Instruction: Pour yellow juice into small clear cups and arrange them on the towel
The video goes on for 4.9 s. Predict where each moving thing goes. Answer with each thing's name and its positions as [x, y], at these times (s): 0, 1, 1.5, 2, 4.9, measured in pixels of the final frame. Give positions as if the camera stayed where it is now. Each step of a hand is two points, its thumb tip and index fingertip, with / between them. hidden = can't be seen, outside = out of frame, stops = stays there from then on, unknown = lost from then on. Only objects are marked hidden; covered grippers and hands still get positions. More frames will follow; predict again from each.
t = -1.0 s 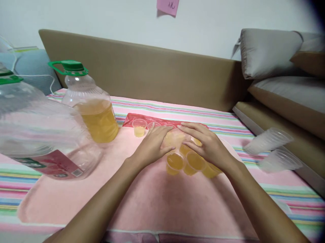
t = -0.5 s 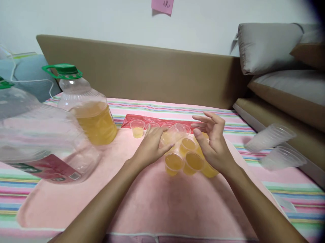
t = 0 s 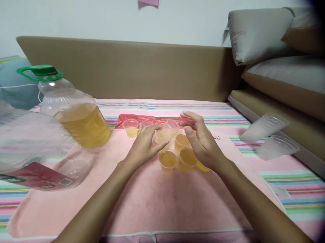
left hand: [168, 142]/[163, 129] [166, 142]/[162, 126] [167, 142]/[163, 126] [167, 142]/[162, 126] outside/[198, 242]
right hand: [185, 128]/[178, 115] [180, 129]/[191, 108] [178, 130]/[179, 116] [176, 132]/[175, 122] [289, 135]/[318, 131]

